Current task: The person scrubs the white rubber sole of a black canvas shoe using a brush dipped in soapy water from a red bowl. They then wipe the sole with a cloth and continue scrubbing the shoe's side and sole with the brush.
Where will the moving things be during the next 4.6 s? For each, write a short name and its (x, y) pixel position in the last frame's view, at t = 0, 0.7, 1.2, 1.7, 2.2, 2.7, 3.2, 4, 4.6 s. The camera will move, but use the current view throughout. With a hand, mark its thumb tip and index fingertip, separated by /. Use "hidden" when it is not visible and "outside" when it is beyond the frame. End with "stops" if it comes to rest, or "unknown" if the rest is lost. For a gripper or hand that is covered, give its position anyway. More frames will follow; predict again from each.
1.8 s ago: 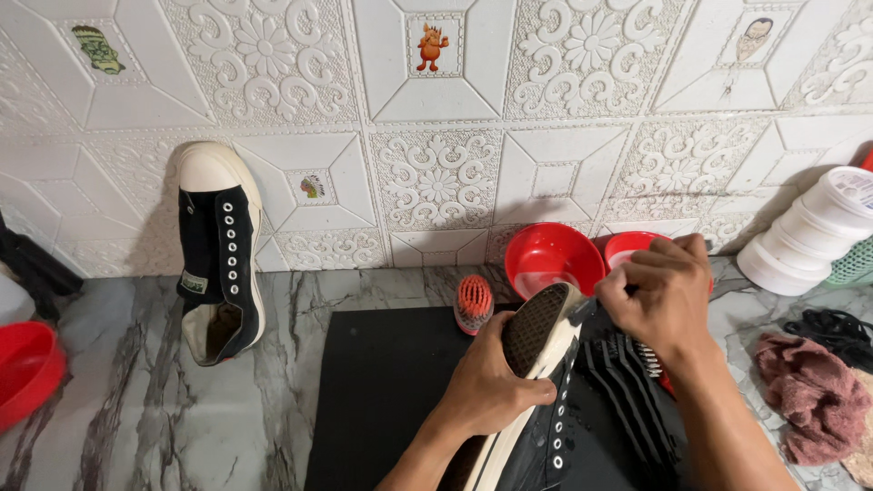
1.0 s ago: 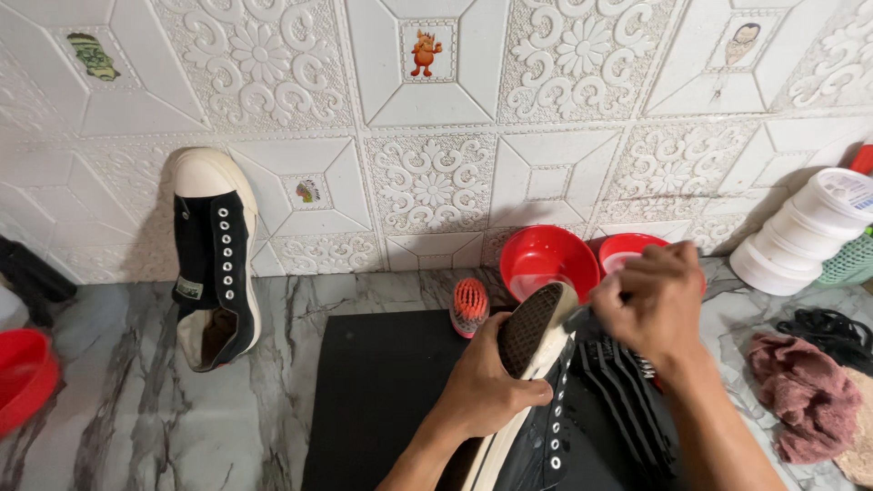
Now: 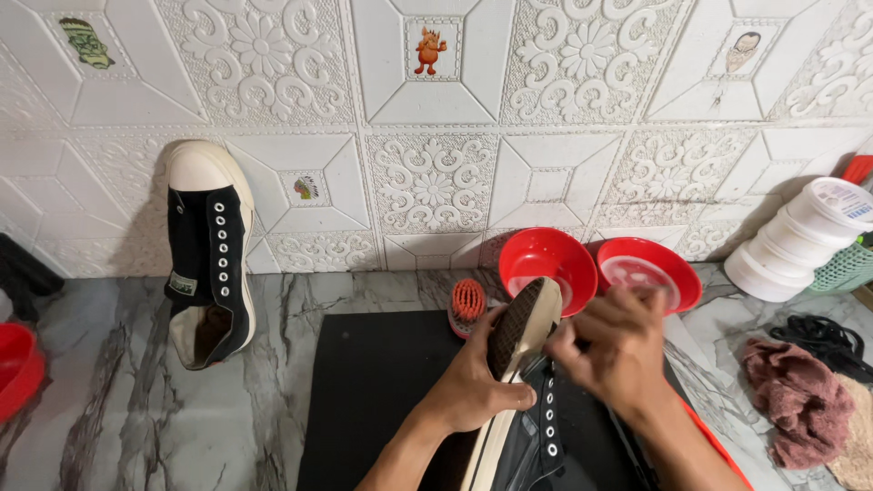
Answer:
black canvas sneaker with white sole: (518, 396) (524, 380) (525, 379) (527, 381) (531, 393) stops
small black scrubbing brush: (573, 345) (580, 311) (569, 331) (566, 338) (588, 334) (590, 336) (601, 316) (607, 314) (599, 344)
left hand: (538, 391)/(521, 307) (533, 371)/(520, 305) (536, 368)/(505, 291) (540, 371)/(505, 294) (554, 396)/(519, 298) (558, 407)/(518, 295) (554, 406)/(538, 298) (554, 407)/(534, 301) (559, 410)/(531, 296)
right hand: (571, 312)/(592, 346) (568, 296)/(581, 330) (577, 299)/(590, 334) (581, 300)/(594, 331) (589, 304)/(604, 333) (574, 309)/(605, 333) (577, 300)/(609, 325) (591, 305)/(612, 332) (589, 313)/(616, 341)

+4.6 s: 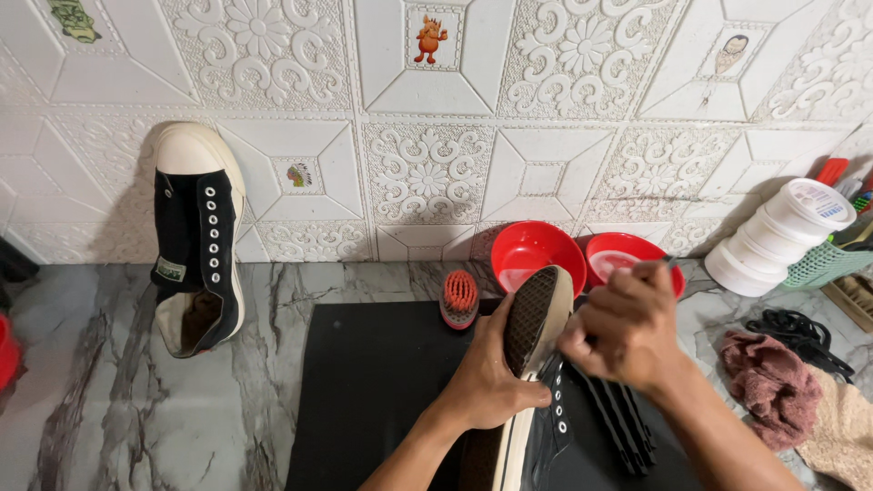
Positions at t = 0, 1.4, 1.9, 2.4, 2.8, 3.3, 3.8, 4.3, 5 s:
black canvas sneaker with white sole: (525, 386) (530, 386) (530, 387) (528, 386) (529, 387) (518, 396) (521, 391) (529, 397) (521, 434)
small black scrubbing brush: (592, 330) (586, 341) (602, 320) (602, 315) (603, 314) (589, 373) (587, 403) stops
pink cloth: (771, 386) (771, 386) (771, 386) (771, 386) (771, 386) (771, 386) (771, 386) (770, 381) (541, 321)
left hand: (546, 399)/(521, 289) (542, 398)/(544, 293) (544, 399)/(542, 296) (544, 399)/(526, 292) (544, 402)/(537, 294) (540, 375)/(517, 284) (550, 384)/(500, 283) (550, 402)/(494, 278) (553, 420)/(502, 278)
right hand: (579, 305)/(603, 333) (589, 311)/(602, 338) (590, 306)/(606, 336) (589, 296)/(603, 323) (591, 295)/(599, 320) (590, 382)/(590, 365) (674, 368)/(685, 350) (845, 355)/(818, 350) (565, 257)/(556, 249)

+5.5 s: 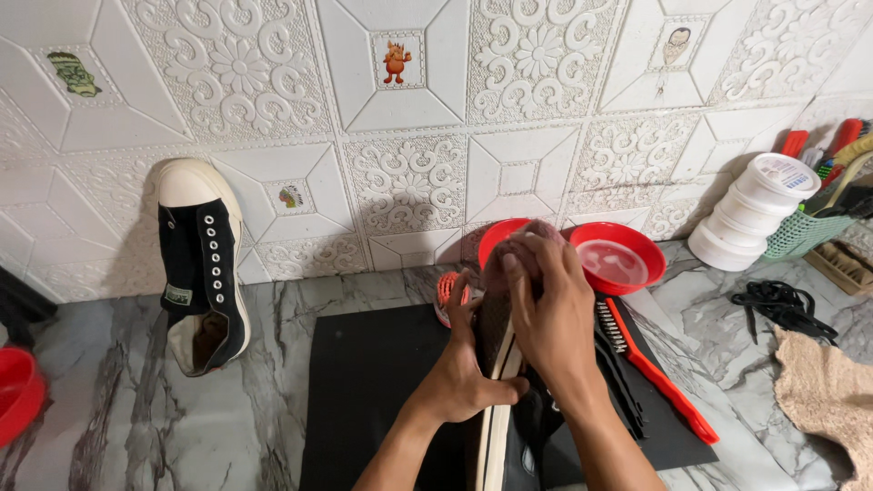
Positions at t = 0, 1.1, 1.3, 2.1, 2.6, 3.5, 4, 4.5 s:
black canvas sneaker with white sole: (505, 382) (507, 375) (508, 373) (484, 374) (481, 372) (480, 373) (483, 371) (477, 374)
small black scrubbing brush: (579, 383) (579, 383) (579, 383) (567, 370) (665, 261) (614, 255) (526, 313) (523, 335)
pink cloth: (516, 266) (806, 378) (767, 395) stops
left hand: (526, 382)/(463, 271) (517, 365)/(468, 270) (518, 367)/(471, 270) (457, 295)/(459, 272) (449, 295)/(455, 282) (449, 287)/(457, 278) (460, 280)/(449, 271) (464, 284)/(455, 276)
right hand: (510, 260)/(511, 241) (765, 325)/(801, 340) (765, 348)/(764, 340) (564, 379)/(583, 383) (673, 267)/(658, 260) (621, 264)/(624, 288) (517, 294)/(543, 315) (521, 304)/(543, 326)

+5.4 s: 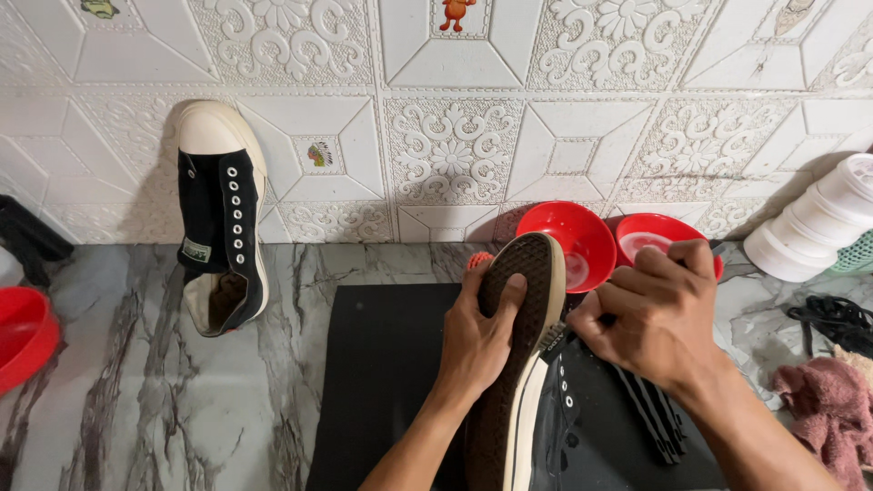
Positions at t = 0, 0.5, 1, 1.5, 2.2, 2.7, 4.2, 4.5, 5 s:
small black scrubbing brush: (600, 315) (606, 313) (602, 315) (604, 325) (581, 360) (589, 347) (580, 370) (592, 349) (608, 347)
left hand: (518, 277)/(509, 269) (519, 281)/(509, 268) (521, 279)/(513, 267) (525, 281)/(510, 266) (527, 281)/(515, 269) (529, 283)/(520, 269) stops
right hand: (596, 292)/(608, 330) (595, 290)/(614, 328) (591, 293)/(611, 333) (598, 299)/(618, 340) (573, 318)/(602, 355) (583, 310)/(611, 346) (572, 328)/(599, 364) (582, 324)/(608, 359) (594, 318)/(619, 356)

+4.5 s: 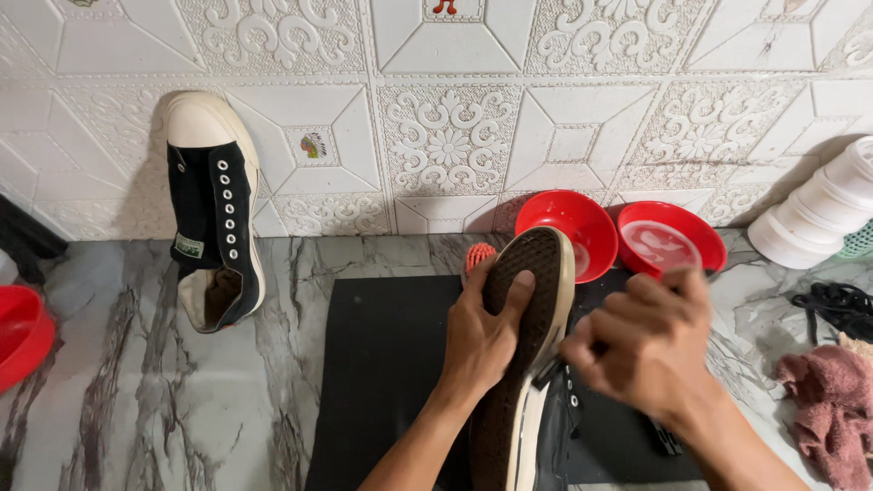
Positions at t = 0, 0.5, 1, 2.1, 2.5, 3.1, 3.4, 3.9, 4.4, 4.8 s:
black canvas sneaker with white sole: (522, 368) (530, 372) (528, 368) (518, 353) (519, 350) (512, 366) (522, 361) (519, 370) (523, 366) (512, 364)
small black scrubbing brush: (595, 344) (612, 342) (581, 384) (621, 382) stops
pink cloth: (829, 406) (829, 406) (829, 406) (856, 377) (860, 402) (539, 335) (526, 381) (598, 372) (515, 461) (526, 433)
left hand: (528, 277)/(519, 263) (535, 279)/(521, 262) (526, 276)/(517, 263) (495, 272)/(493, 264) (498, 273)/(496, 260) (499, 275)/(502, 264) (513, 277)/(512, 270) (509, 278)/(505, 269) (515, 276)/(512, 270) (490, 273)/(492, 269)
right hand: (585, 318)/(611, 353) (596, 312)/(622, 351) (578, 339)/(606, 377) (799, 375)/(814, 366) outside (542, 366)/(535, 331) (503, 425)/(499, 394) (587, 366)/(609, 344) (537, 455)/(509, 427) (521, 457)/(506, 431)

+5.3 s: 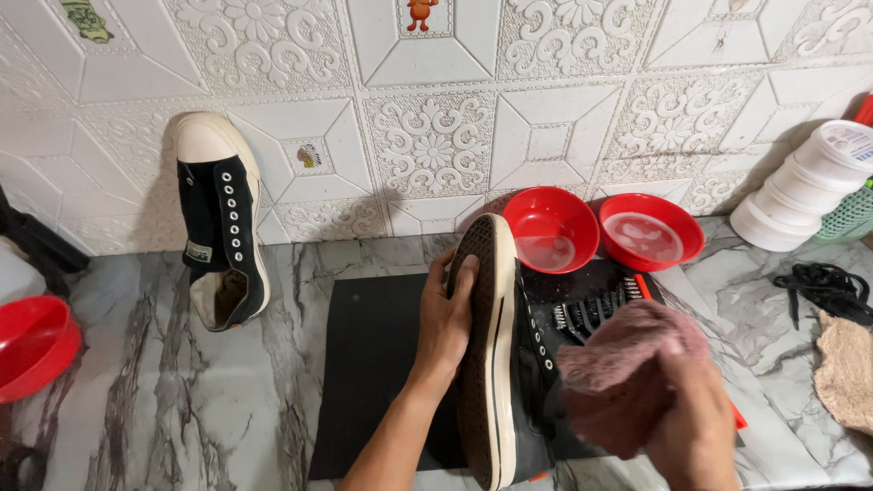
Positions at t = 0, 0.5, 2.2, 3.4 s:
black canvas sneaker with white sole: (496, 355) (490, 352) (502, 351) (494, 248)
pink cloth: (625, 375) (509, 336) (805, 331) (804, 358)
left hand: (470, 261)/(472, 254) (467, 261)/(468, 254) (443, 254)/(456, 278) (418, 242)/(388, 199)
right hand: (665, 346)/(639, 313) (498, 352)/(500, 317) (791, 355)/(786, 357) (593, 316)/(585, 261)

